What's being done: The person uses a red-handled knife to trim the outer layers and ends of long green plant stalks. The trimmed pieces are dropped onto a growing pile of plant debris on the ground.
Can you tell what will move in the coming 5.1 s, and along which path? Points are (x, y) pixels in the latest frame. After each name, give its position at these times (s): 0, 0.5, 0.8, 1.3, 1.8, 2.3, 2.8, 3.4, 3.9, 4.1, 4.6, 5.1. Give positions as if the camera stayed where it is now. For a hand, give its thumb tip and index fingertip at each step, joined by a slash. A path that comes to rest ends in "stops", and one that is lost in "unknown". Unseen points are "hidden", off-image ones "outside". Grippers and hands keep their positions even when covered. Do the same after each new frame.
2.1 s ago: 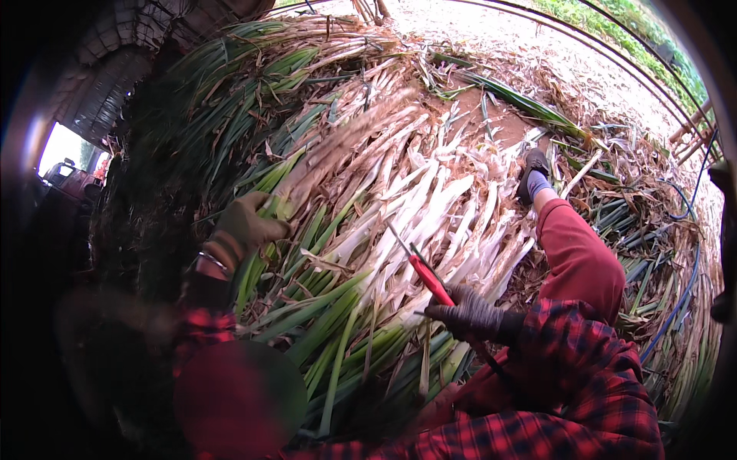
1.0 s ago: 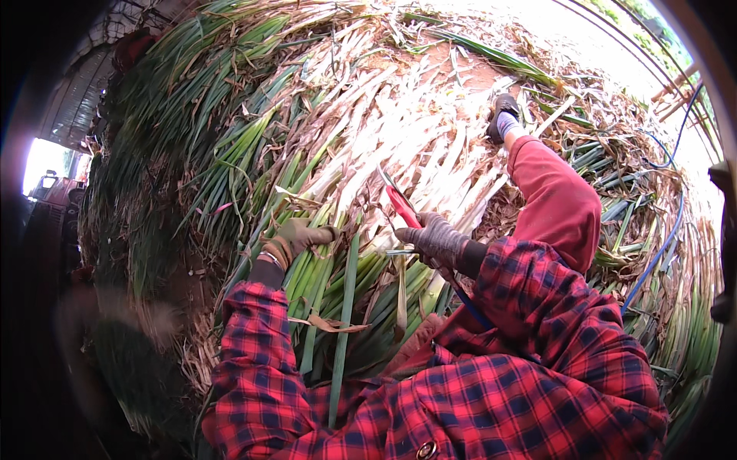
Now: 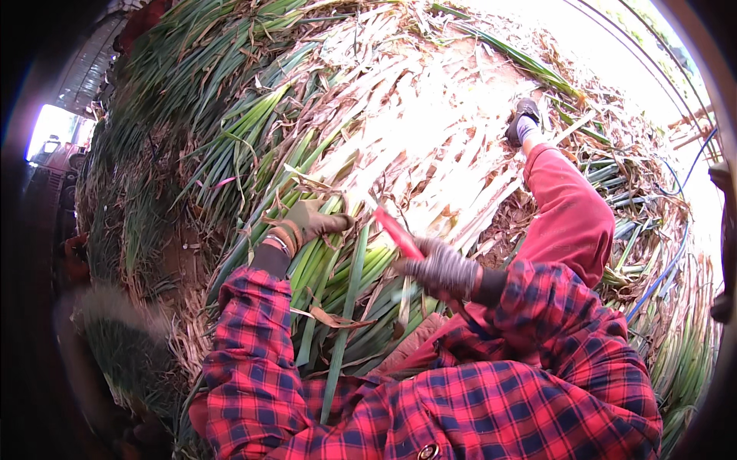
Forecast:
red-handled trimming tool: (397, 235) (390, 246) (391, 242) (406, 203) (432, 146) (447, 139) (396, 266) (428, 182) (433, 178) (441, 155) (449, 166) (423, 193)
bunch of green onions: (339, 213) (331, 215) (331, 214) (338, 208) (343, 203) (344, 209) (326, 214) (328, 211) (332, 212) (333, 208) (362, 215) (342, 200)
left hand: (346, 220)/(325, 216) (339, 210)/(331, 213) (332, 210)/(325, 213) (333, 202)/(322, 203) (335, 205)/(328, 203) (355, 224)/(328, 204) (328, 214)/(330, 199) (328, 214)/(331, 195) (329, 216)/(334, 194) (334, 218)/(336, 212) (367, 237)/(342, 211) (299, 154)/(288, 151)
right hand: (397, 267)/(405, 267) (393, 279)/(403, 281) (393, 275)/(406, 278) (399, 229)/(410, 236) (421, 158)/(428, 169) (433, 147)/(440, 158) (396, 294)/(404, 288) (416, 198)/(429, 206) (423, 192)/(430, 201) (430, 169)/(439, 180) (437, 182)/(445, 194) (418, 223)/(425, 228)

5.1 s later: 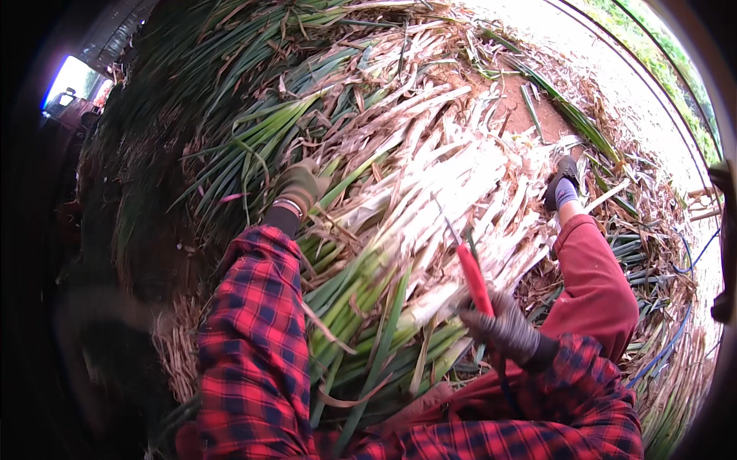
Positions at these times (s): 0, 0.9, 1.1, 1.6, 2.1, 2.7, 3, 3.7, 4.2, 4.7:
red-handled trimming tool: (473, 277) (482, 274) (494, 279) (456, 311) (435, 351) (476, 218) (494, 191) (483, 267) (470, 265) (499, 265)
bunch of green onions: (322, 175) (318, 176) (348, 261) (368, 278) (366, 275) (363, 277) (365, 283) (368, 254) stops
bunch of green onions: hidden hidden hidden hidden hidden hidden hidden (334, 182) (317, 177) (333, 177)
left hand: (328, 179)/(316, 172) (315, 213)/(311, 165) (361, 304)/(349, 251) (376, 319)/(357, 268) (373, 310)/(356, 261) (369, 309)/(358, 281) (369, 314)/(361, 284) (342, 189)/(334, 162) (318, 199)/(314, 198) (344, 209)/(328, 160)
right hand: (462, 314)/(466, 315) (470, 309)/(471, 310) (479, 307)/(481, 310) (444, 345)/(445, 341) (430, 389)/(434, 372) (459, 236)/(468, 243) (476, 205)/(481, 220) (471, 299)/(474, 303) (459, 301)/(462, 303) (483, 292)/(488, 298)

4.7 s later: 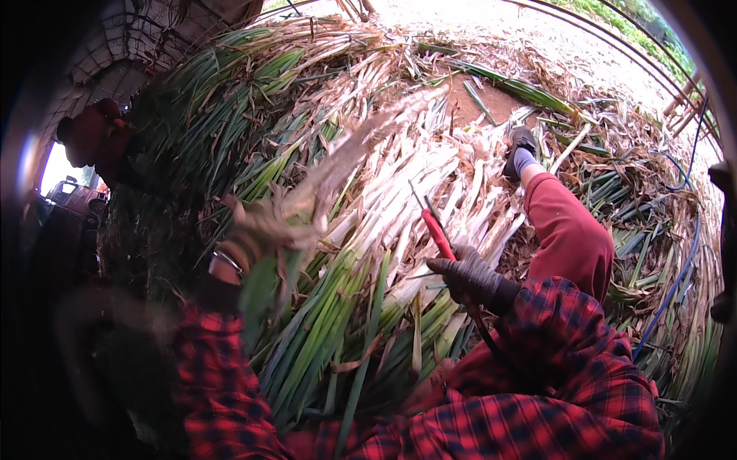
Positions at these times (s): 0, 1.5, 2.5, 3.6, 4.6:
red-handled trimming tool: (438, 235) (428, 214) (394, 262) (375, 317) (378, 295)
bunch of green onions: (294, 209) (340, 273) (334, 267) stops
left hand: (307, 229)/(289, 199) (349, 279)/(321, 270) (332, 269)/(318, 264) (308, 263)/(312, 255) (314, 270)/(307, 259)
right hand: (430, 260)/(441, 266) (417, 229)/(424, 234) (391, 290)/(405, 296) (377, 350)/(390, 350) (378, 323)/(389, 324)

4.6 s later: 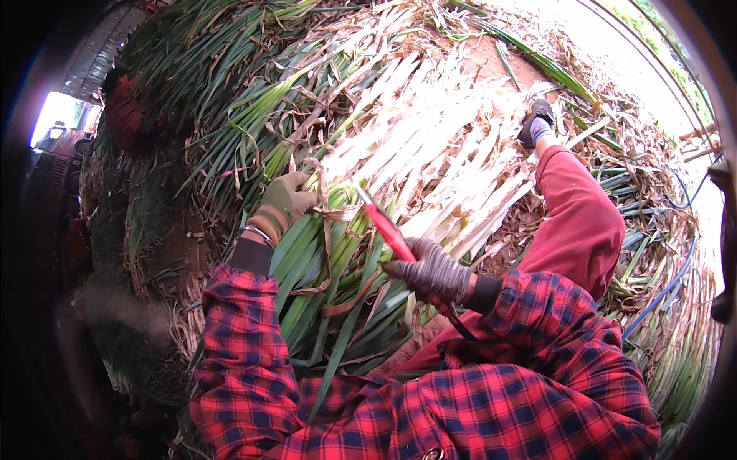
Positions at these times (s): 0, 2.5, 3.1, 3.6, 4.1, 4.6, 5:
red-handled trimming tool: (389, 232) (469, 185) (418, 291) (466, 172) (481, 119) (436, 275) (470, 172)
bunch of green onions: hidden (334, 224) (342, 229) (342, 226) (343, 232) stops
left hand: (317, 198)/(309, 186) (342, 231)/(329, 215) (356, 244)/(324, 211) (356, 249)/(333, 226) stops
right hand: (386, 264)/(396, 268) (459, 210)/(463, 221) (420, 316)/(425, 308) (451, 188)/(463, 202) (464, 128)/(472, 144) (436, 300)/(445, 301) (458, 189)/(470, 202)

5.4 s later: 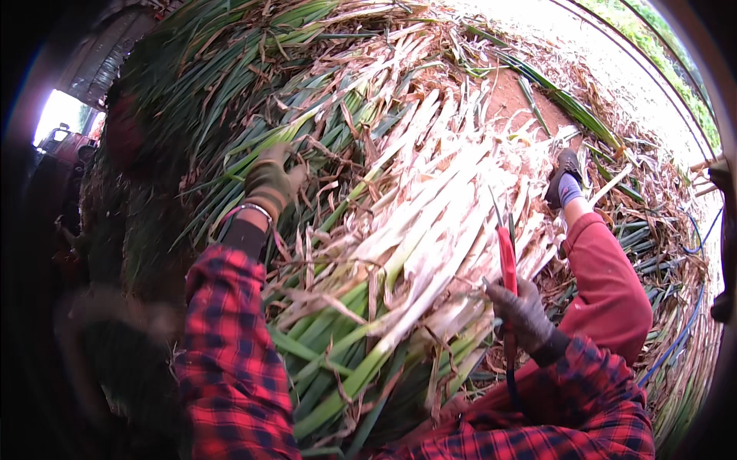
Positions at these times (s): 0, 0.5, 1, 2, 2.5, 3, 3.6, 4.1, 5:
red-handled trimming tool: (508, 260) (503, 271) (508, 275) (499, 296) (511, 293) (499, 303) (534, 292) (478, 351) (508, 211)
single green onion stalk: (288, 132) (307, 147) (157, 339) hidden hidden hidden hidden hidden hidden
bunch of green onions: hidden hidden hidden (354, 124) (363, 115) (323, 136) (382, 308) stops
left hand: (298, 165)/(285, 147) (297, 168)/(284, 147) (162, 355)/(146, 335) (344, 152)/(341, 142) (374, 134)/(356, 116) (335, 154)/(323, 136) (394, 319)/(381, 306) (388, 331)/(368, 303) (390, 334)/(377, 320)
right hand: (491, 287)/(494, 292) (483, 305)/(485, 302) (496, 310)/(491, 304) (483, 336)/(482, 324) (493, 328)/(492, 313) (488, 342)/(487, 333) (514, 319)/(517, 322) (468, 386)/(471, 384) (490, 229)/(496, 239)

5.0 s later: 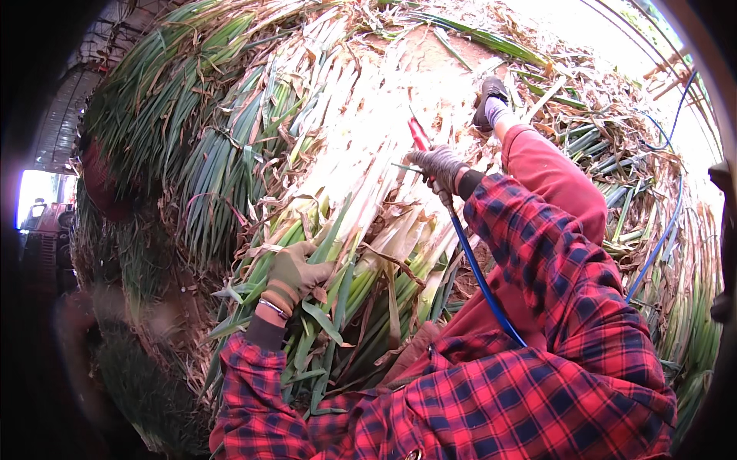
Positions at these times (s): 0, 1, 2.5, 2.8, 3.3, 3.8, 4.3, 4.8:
red-handled trimming tool: (419, 137) (429, 182) (396, 206) (401, 206) (411, 201) (410, 196) stops
bunch of green onions: (326, 247) (337, 203) (352, 225) stops
bunch of green onions: hidden hidden (317, 150) (317, 150) (324, 141) (326, 140) (307, 126) (288, 118)
left hand: (330, 263)/(322, 257) (338, 192)/(303, 179) (325, 188)/(316, 199) (336, 155)/(302, 135) (334, 153)/(299, 135) (340, 151)/(308, 146) (319, 147)/(279, 132) (300, 150)/(258, 127)
right hand: (406, 156)/(417, 165) (422, 212)/(432, 217) (397, 237)/(407, 241) (400, 233)/(398, 228) (406, 228)/(404, 223) (406, 220)/(408, 220) (413, 219)/(414, 226) (414, 224)/(419, 236)

